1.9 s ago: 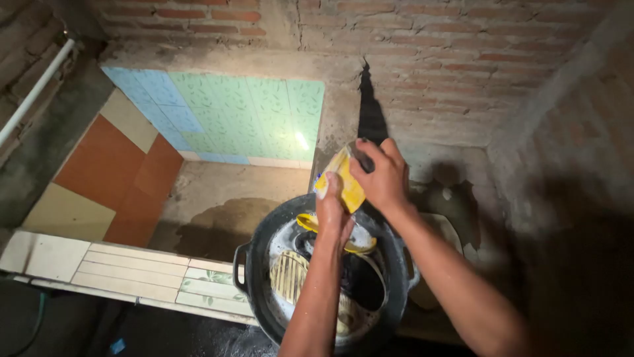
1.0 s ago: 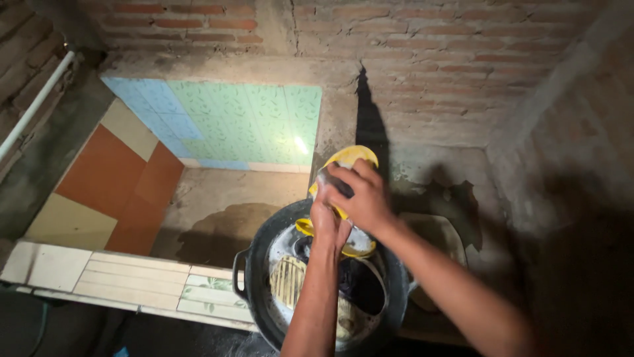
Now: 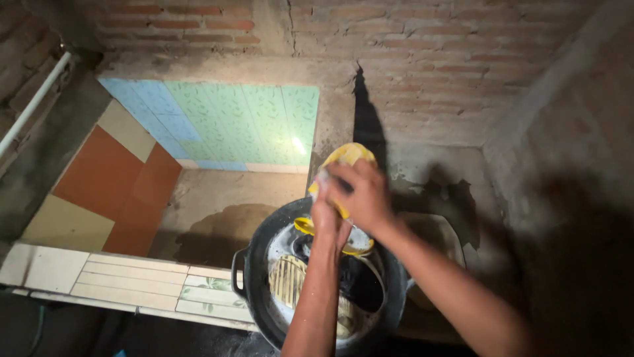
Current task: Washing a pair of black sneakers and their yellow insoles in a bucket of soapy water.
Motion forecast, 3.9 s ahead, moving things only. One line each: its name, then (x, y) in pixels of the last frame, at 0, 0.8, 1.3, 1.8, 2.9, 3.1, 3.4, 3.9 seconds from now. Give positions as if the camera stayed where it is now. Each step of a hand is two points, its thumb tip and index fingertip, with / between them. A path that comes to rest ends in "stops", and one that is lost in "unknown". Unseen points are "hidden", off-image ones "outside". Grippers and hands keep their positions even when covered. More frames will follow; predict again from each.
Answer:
yellow insole: (342, 167) (341, 166) (343, 165) (341, 165) (337, 169) (341, 167) (344, 166) (341, 183)
soapy scrubbing sponge: (335, 181) (337, 179) (338, 184) (335, 186) (352, 191) (348, 191) (343, 186) (347, 182)
left hand: (318, 180)/(336, 167) (314, 176)/(340, 163) (317, 178)/(339, 166) (312, 178)/(338, 166) (307, 173)/(330, 162) (310, 170)/(333, 164) (317, 173)/(346, 165) (319, 171)/(343, 156)
right hand: (330, 183)/(333, 166) (329, 183)/(334, 164) (330, 192)/(333, 171) (331, 188)/(334, 173) (345, 195)/(344, 177) (334, 209)/(333, 188) (340, 184)/(342, 173) (343, 183)/(346, 167)

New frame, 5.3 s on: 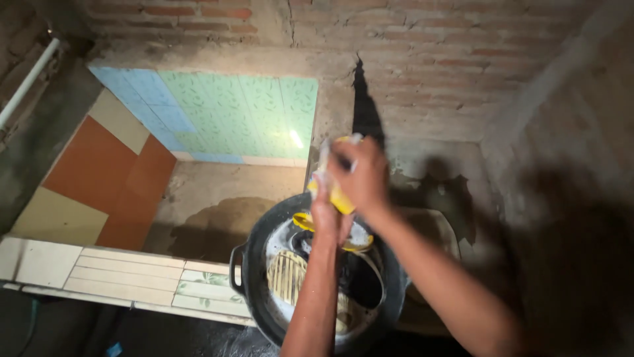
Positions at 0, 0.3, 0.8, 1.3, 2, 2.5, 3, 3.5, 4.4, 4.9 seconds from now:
yellow insole: (337, 188) (337, 177) (333, 173) (347, 163) (354, 162) (324, 171) (318, 169) (326, 169) (319, 147) (325, 148)
soapy scrubbing sponge: (339, 159) (342, 163) (373, 164) (385, 160) (399, 165) (385, 172) (344, 164) (356, 162) (367, 169) (350, 172)
left hand: (315, 176)/(342, 162) (315, 171)/(341, 161) (305, 168)/(319, 158) (330, 179)/(328, 176) (328, 181)/(348, 176) (313, 171)/(315, 157) (318, 172)/(336, 159) (327, 173)/(332, 162) (333, 181)/(336, 172) (324, 175)/(342, 164)
right hand: (332, 158)/(337, 148) (335, 167)/(343, 151) (383, 152)/(377, 143) (370, 163)/(376, 136) (388, 165)/(389, 149) (391, 157)/(390, 155) (338, 164)/(349, 146) (352, 146)/(355, 144) (370, 159)/(361, 157) (341, 174)/(354, 149)

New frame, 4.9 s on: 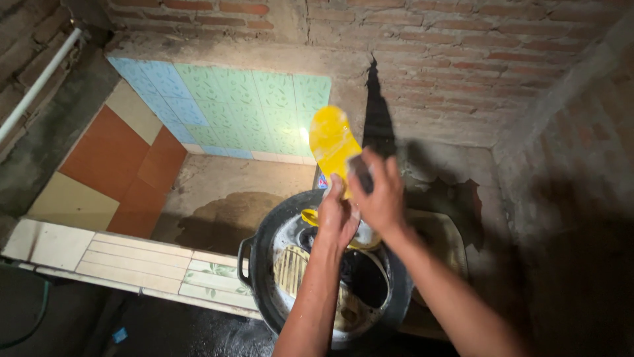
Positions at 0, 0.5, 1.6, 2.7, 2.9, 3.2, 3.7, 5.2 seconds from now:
yellow insole: (336, 149) (341, 151) (331, 166) (341, 170) (343, 168) (344, 171) (355, 187) (366, 159)
soapy scrubbing sponge: (361, 174) (355, 173) (353, 185) (371, 159) (370, 163) (371, 160) (377, 165) (348, 179)
left hand: (334, 175)/(352, 165) (335, 172)/(353, 163) (318, 165)/(347, 153) (330, 170)/(357, 160) (327, 170)/(354, 158) (326, 173)/(357, 161) (330, 169)/(346, 167) (335, 177)/(358, 164)
right hand: (351, 175)/(366, 150) (347, 175)/(359, 158) (347, 190)/(351, 165) (362, 156)/(375, 140) (354, 169)/(365, 152) (363, 159)/(376, 147) (375, 159)/(377, 146) (342, 181)/(345, 160)

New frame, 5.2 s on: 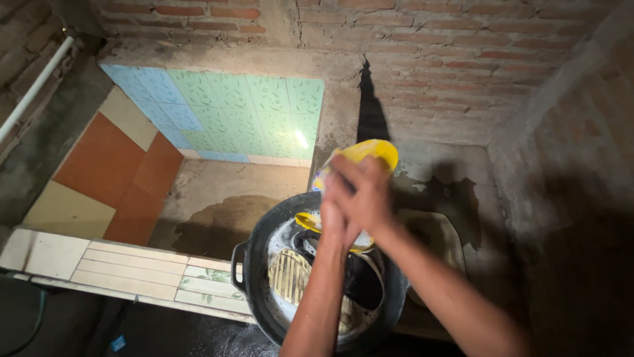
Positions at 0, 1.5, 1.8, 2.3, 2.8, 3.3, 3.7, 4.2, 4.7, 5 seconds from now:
yellow insole: (359, 159) (353, 159) (347, 160) (337, 179) (337, 178) (339, 192) (340, 171) (336, 178) (316, 210) (313, 222)
soapy scrubbing sponge: (340, 178) (331, 179) (329, 183) (345, 165) (363, 164) (346, 178) (343, 186) (363, 158) (354, 223) (359, 247)
left hand: (328, 178)/(350, 164) (318, 178)/(341, 162) (311, 180)/(338, 166) (315, 182)/(337, 166) (305, 178)/(323, 166) (323, 171)/(350, 181) (324, 179)/(342, 175) (330, 175)/(336, 172) (309, 202)/(306, 209) (313, 216)/(300, 225)
right hand: (335, 182)/(336, 160) (333, 183)/(345, 162) (324, 190)/(326, 169) (334, 157)/(337, 156) (365, 147)/(363, 138) (345, 172)/(344, 152) (337, 189)/(344, 167) (354, 155)/(362, 142) (360, 205)/(350, 214) (356, 230)/(360, 236)

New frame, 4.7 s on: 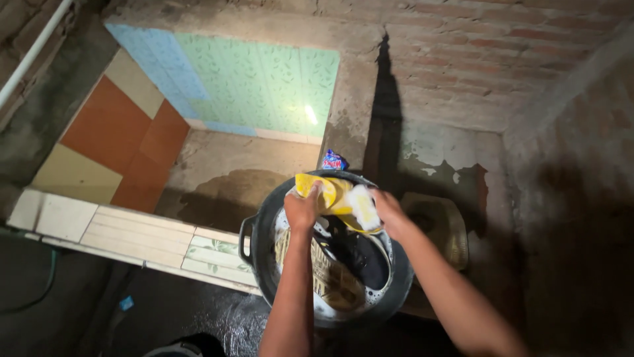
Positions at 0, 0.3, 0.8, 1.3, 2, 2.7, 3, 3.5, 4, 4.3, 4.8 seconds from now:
yellow insole: (325, 192) (320, 203) (316, 202) (328, 217) (345, 238) (347, 218) (342, 212) (338, 211) (338, 219) (344, 209) (347, 217)
soapy scrubbing sponge: (363, 207) (364, 231) hidden hidden hidden (367, 247) stops
left hand: (318, 184)/(314, 191) (320, 198)/(307, 206) (334, 215)/(328, 212) (333, 214)/(331, 216) (335, 215)/(323, 205) (345, 200)/(334, 195) (322, 213)/(318, 199) (328, 214)/(320, 209) (326, 193)/(318, 212) (327, 199)/(314, 210) (342, 226)/(335, 226)
right hand: (370, 190)/(358, 198) (363, 214)/(366, 220) (342, 229)/(338, 217) (346, 230)/(348, 233) (341, 219)/(347, 204) (346, 199)/(347, 206) (349, 201)/(356, 200) (349, 234)/(353, 237) (341, 222)/(348, 214) (356, 205)/(363, 208) (344, 228)/(366, 209)

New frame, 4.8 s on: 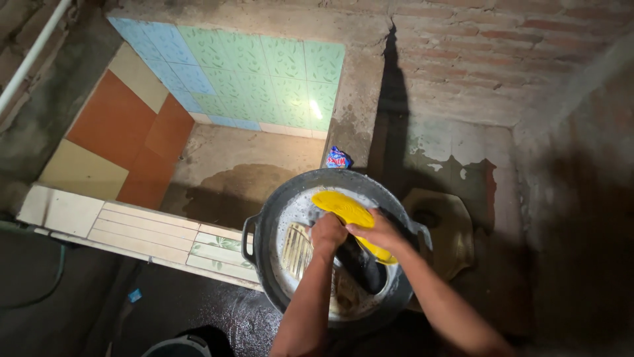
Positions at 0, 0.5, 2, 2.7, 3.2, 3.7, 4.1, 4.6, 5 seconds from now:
yellow insole: (352, 216) (365, 212) (390, 186) (380, 177) (381, 176) (391, 199) (389, 201) (392, 194) (402, 193)
black sneaker: (357, 262) (350, 249) (332, 208) (334, 215) (334, 211) (328, 202) (323, 192) (329, 191) (342, 184)
left hand: (347, 226)/(340, 225) (338, 194)/(335, 200) (356, 197)/(344, 183) (343, 198)/(323, 197) (334, 209)/(320, 211) (327, 196)/(318, 198) (315, 182)/(307, 186) (333, 190)/(324, 193) (322, 197)/(324, 188)
right hand: (349, 227)/(371, 208) (363, 225)/(365, 222) (385, 207)/(381, 207) (369, 194)/(380, 195) (372, 196)/(378, 196) (381, 214)/(380, 220) (378, 206)/(375, 214) (382, 198)/(368, 197) (374, 220)/(381, 210)

